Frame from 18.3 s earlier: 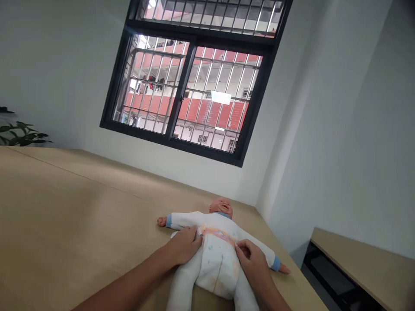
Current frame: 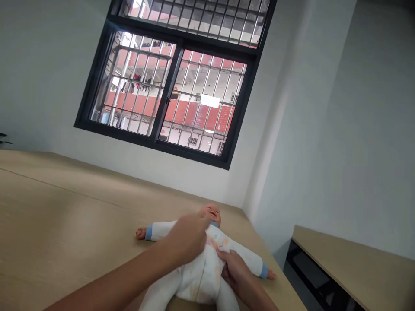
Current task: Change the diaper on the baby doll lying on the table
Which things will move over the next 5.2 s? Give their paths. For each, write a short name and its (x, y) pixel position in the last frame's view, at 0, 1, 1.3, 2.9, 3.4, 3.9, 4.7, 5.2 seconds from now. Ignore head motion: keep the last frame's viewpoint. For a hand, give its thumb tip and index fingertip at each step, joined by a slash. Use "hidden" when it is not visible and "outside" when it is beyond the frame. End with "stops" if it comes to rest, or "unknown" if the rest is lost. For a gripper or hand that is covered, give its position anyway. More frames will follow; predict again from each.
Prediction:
white diaper with orange print: (202, 272) (200, 277) (201, 277) (203, 275) (201, 276) stops
left hand: (197, 233)/(202, 230) (210, 250)/(210, 247) (210, 250)/(210, 247) (226, 255)/(225, 250) (222, 252)/(226, 241) (227, 270)/(225, 267) (230, 284)/(227, 263) (232, 280)/(231, 248)
right hand: (211, 247)/(214, 255) (235, 267)/(232, 268) (238, 264)/(236, 269) (236, 280)/(244, 284) (235, 279)/(240, 282) (238, 285)/(239, 283) (235, 278)/(240, 281) (224, 263)/(230, 265)

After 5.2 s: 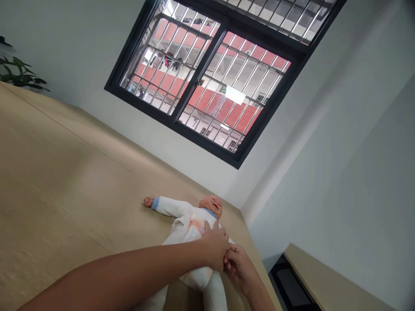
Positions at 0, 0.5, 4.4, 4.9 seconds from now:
white diaper with orange print: (195, 259) (193, 241) (197, 252) (196, 252)
left hand: (223, 270)/(227, 241) (222, 269)/(227, 243) (202, 219)/(188, 222) (187, 227)/(177, 227)
right hand: (220, 252)/(224, 256) (220, 248)/(224, 254) (220, 252)/(218, 250) (227, 243)/(226, 249)

